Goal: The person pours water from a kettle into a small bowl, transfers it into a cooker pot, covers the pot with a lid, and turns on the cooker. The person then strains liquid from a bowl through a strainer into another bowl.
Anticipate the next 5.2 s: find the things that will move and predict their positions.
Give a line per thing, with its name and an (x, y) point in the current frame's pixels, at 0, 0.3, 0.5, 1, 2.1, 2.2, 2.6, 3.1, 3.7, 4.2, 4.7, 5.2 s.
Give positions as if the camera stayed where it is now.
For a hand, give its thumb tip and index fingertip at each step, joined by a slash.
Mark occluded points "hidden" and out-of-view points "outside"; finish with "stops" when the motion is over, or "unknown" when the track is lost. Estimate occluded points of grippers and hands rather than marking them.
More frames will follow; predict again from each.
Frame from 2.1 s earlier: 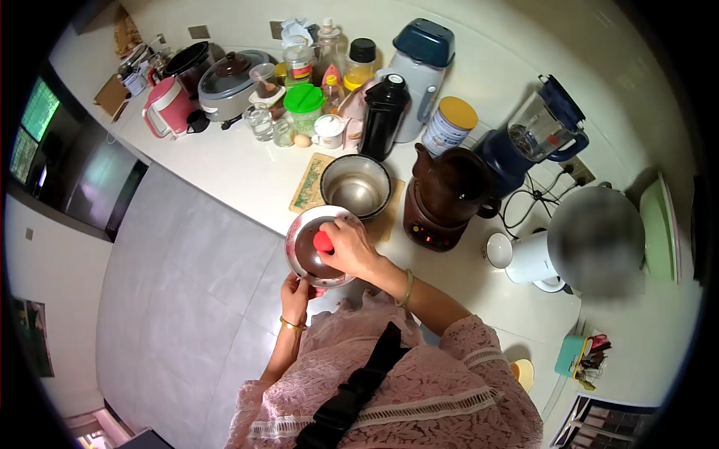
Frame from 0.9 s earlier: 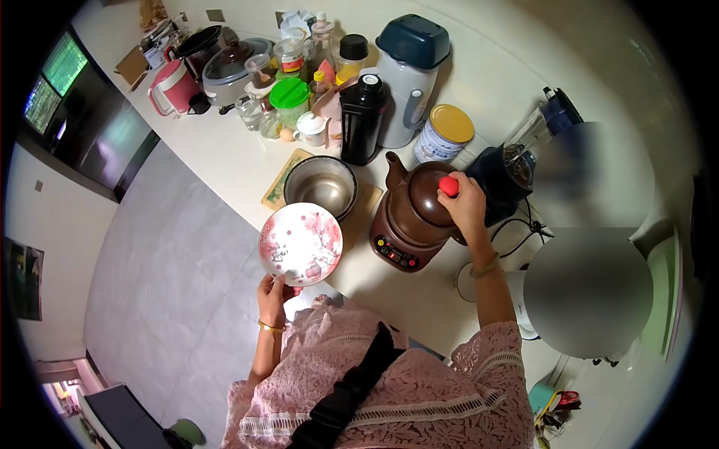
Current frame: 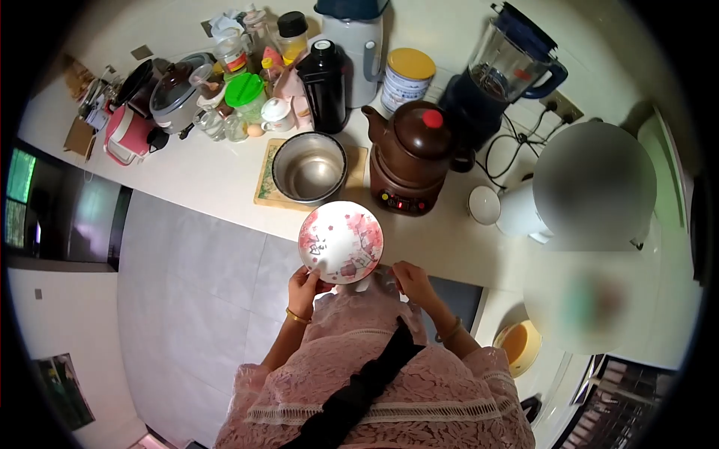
pink floral plate: (340, 241) (324, 244) (271, 232) (234, 195) (237, 182) stops
left hand: (318, 269)/(322, 266) (302, 270)/(306, 267) (263, 260)/(268, 259) (234, 214)/(237, 209) (287, 240)/(294, 251) (326, 254)/(328, 269) (400, 281)/(394, 289) (418, 287)/(415, 289) (410, 290)/(407, 289) (417, 348)/(413, 345) (395, 363)/(387, 361) (369, 348)/(363, 350)
right hand: (397, 264)/(395, 274) (399, 282)/(396, 285) (412, 296)/(410, 299) (412, 294)/(412, 297) (468, 335)/(461, 341) (472, 352)/(466, 358) (456, 409)/(467, 404) (454, 402)/(468, 399) (456, 404)/(458, 404) outside outside (465, 386)/(466, 396)

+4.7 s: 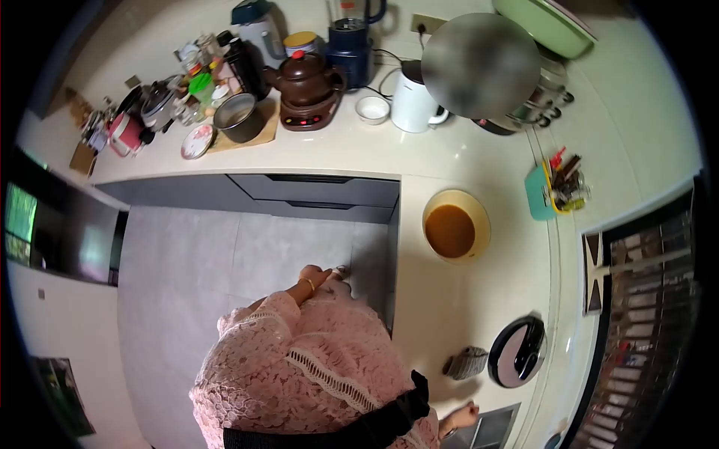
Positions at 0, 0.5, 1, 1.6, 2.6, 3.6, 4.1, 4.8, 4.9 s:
left hand: (329, 275)/(323, 277) (293, 250)/(291, 256) (229, 124)/(248, 133) (234, 139)/(241, 139) (222, 134)/(230, 134) (276, 231)/(275, 239) (338, 158)/(341, 146) (358, 176)/(360, 163) (360, 182)/(362, 171)
right hand: (470, 404)/(466, 407) (392, 267)/(399, 282) (352, 203)/(362, 216) (361, 212)/(368, 221) (374, 228)/(381, 236) (360, 231)/(369, 234) (363, 157)/(361, 164) stops

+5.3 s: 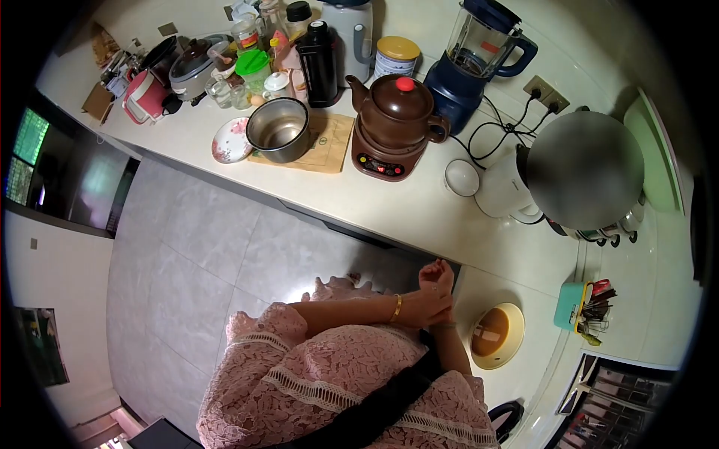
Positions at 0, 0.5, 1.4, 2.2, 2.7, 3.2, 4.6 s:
left hand: (444, 318)/(446, 306) (413, 284)/(405, 281) (383, 264)/(370, 269) (362, 235)/(355, 240) (371, 217)/(360, 227) (355, 209)/(346, 222) (251, 171)/(259, 177)

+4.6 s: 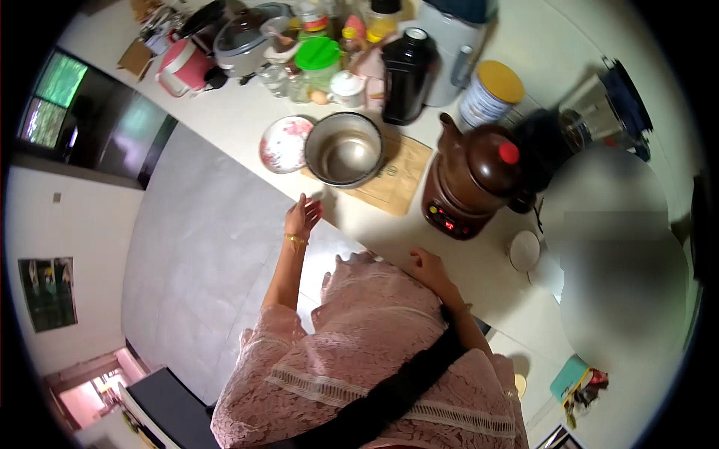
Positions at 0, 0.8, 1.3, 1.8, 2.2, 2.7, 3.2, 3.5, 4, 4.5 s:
pink floral plate: (285, 145) (277, 141) (279, 135) (379, 206) (425, 250) (470, 319) (504, 321) (513, 327) (524, 328) (523, 324)
left hand: (303, 194)/(312, 199) (272, 165)/(276, 162) (254, 165)/(258, 165) (340, 214)/(343, 218) (386, 234)/(384, 241) (440, 300)/(434, 299) (489, 313)/(487, 309) (501, 317)/(498, 315) (514, 319)/(512, 320) (516, 313)/(511, 318)
right hand: (409, 263)/(410, 252) (413, 267)/(416, 260) (398, 260)/(403, 253) (400, 250)/(397, 235) (424, 279)/(418, 276) (462, 344)/(456, 338) (462, 390)/(462, 382) (457, 398)/(456, 391) (458, 393)/(455, 386) (453, 427)/(452, 423)

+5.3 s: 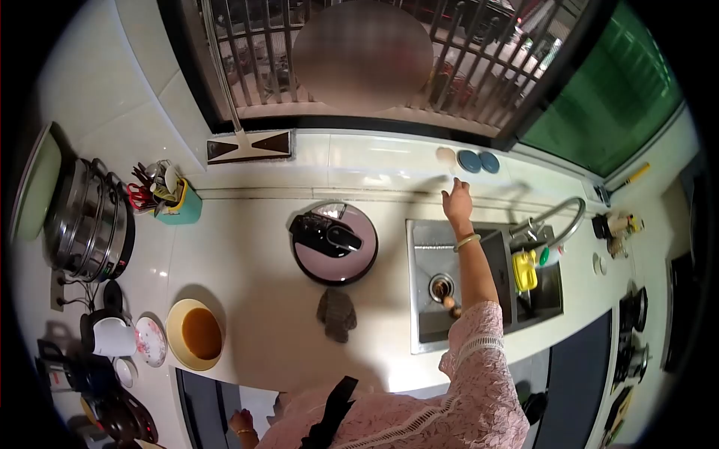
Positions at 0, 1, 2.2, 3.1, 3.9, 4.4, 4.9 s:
small translucent strainer: (446, 156) (445, 155) (207, 412) outside outside outside outside
yellow enamel bowl: (195, 335) (195, 335) (195, 335) (197, 330) (155, 429) outside outside
left hand: (230, 404)/(237, 404) (247, 414)/(249, 414) (225, 419)/(229, 413) outside outside outside outside
right hand: (444, 193)/(456, 179) (448, 169)/(453, 171) (237, 396)/(241, 396) (220, 330)/(225, 334) (151, 425)/(160, 428) outside outside

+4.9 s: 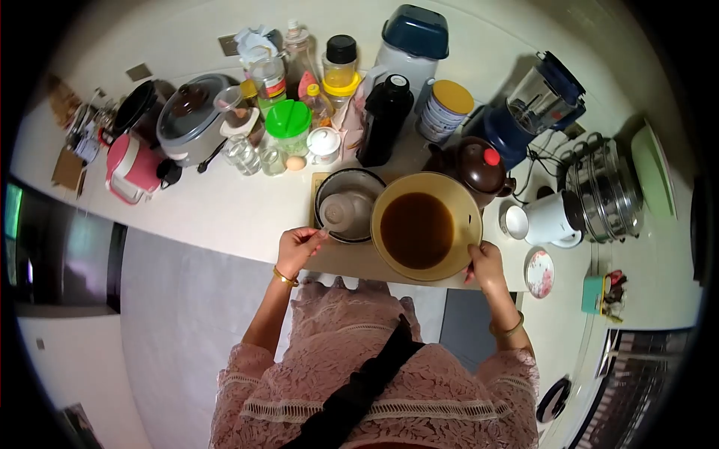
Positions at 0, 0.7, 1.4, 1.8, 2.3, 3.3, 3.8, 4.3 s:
small translucent strainer: (338, 212) (333, 197) (345, 203) (347, 205) (347, 204) (346, 202) (344, 199) (338, 195)
yellow enamel bowl: (427, 226) (398, 227) (397, 229) (387, 226) (386, 223) (383, 215) (383, 211) (384, 208)
left hand: (324, 232)/(325, 238) (319, 210)/(316, 217) (328, 211)/(327, 215) (330, 214)/(328, 219) (331, 212)/(330, 217) (332, 212)/(332, 216) (330, 210)/(329, 213) (326, 207)/(326, 209)
right hand: (471, 245)/(466, 255) (436, 266)/(425, 278) (434, 266)/(424, 279) (426, 261)/(416, 273) (424, 257)/(417, 272) (423, 244)/(414, 260) (423, 236)/(415, 252) (421, 229)/(416, 247)

